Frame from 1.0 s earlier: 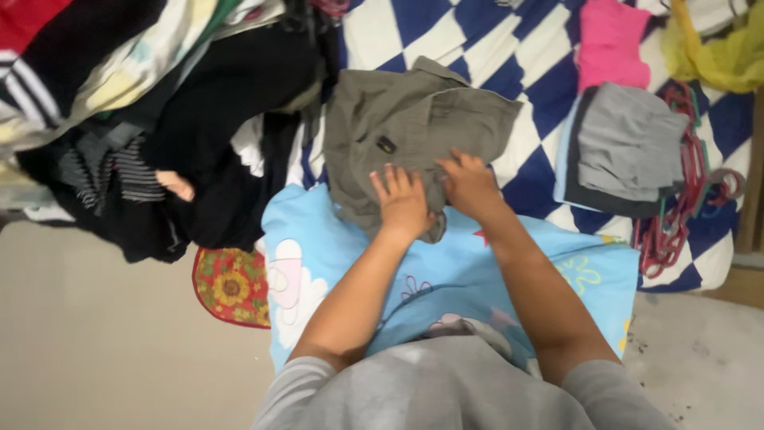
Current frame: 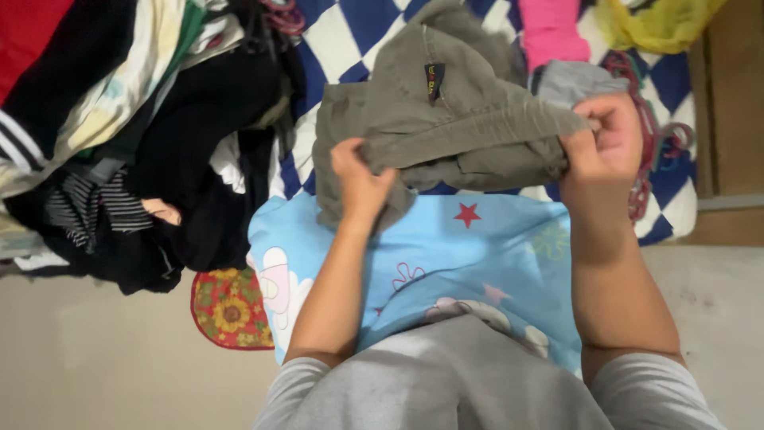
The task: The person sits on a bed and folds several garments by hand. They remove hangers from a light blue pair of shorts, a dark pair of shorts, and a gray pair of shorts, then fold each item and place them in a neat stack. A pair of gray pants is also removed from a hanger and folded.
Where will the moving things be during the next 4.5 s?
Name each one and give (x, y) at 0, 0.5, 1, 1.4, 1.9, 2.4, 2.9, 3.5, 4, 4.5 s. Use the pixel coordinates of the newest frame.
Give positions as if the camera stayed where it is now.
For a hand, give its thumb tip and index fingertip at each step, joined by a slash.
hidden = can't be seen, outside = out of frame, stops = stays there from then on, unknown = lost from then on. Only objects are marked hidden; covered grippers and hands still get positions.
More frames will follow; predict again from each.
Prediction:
olive-gray shorts: (436, 117) (450, 204) (415, 210) (430, 188) (410, 184) (389, 94) (373, 150) (353, 149) (420, 189) (385, 189)
left hand: (389, 169)/(363, 139) (361, 194)/(381, 178) (392, 151)/(378, 111) (478, 179)/(478, 166) (476, 176)/(474, 158) (407, 94)/(402, 76) (383, 117)/(376, 98) (343, 133)/(324, 103) (411, 151)/(387, 116) (361, 104)/(330, 65)
right hand: (561, 129)/(571, 127) (567, 168)/(590, 135) (473, 177)/(465, 158) (442, 236)/(426, 215) (494, 95)/(492, 92) (522, 166)/(505, 153) (443, 162)/(464, 156) (478, 156)/(467, 142) (523, 143)/(485, 138) (511, 154)/(484, 152)

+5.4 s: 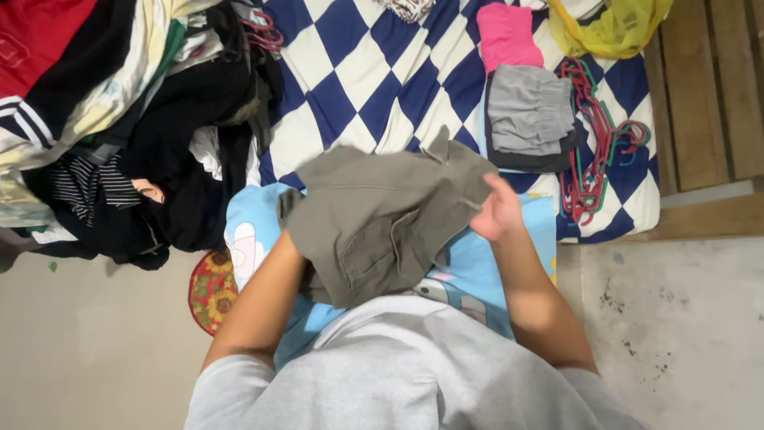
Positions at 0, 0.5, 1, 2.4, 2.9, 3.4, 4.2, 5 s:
olive-gray shorts: (382, 217) (379, 185) (381, 173) (362, 236) (374, 127) (453, 42) (375, 156) (376, 155)
left hand: (366, 182)/(346, 143) (365, 155)/(343, 114) (373, 147)/(350, 105) (365, 239)/(385, 136) outside (256, 14)/outside (337, 190)/(337, 158) (347, 163)/(341, 150)
right hand: (491, 172)/(466, 157) (481, 189)/(465, 178) (501, 214)/(491, 185) (428, 215)/(420, 201) (468, 138)/(474, 113) outside (452, 214)/(456, 195) (445, 169)/(439, 162)

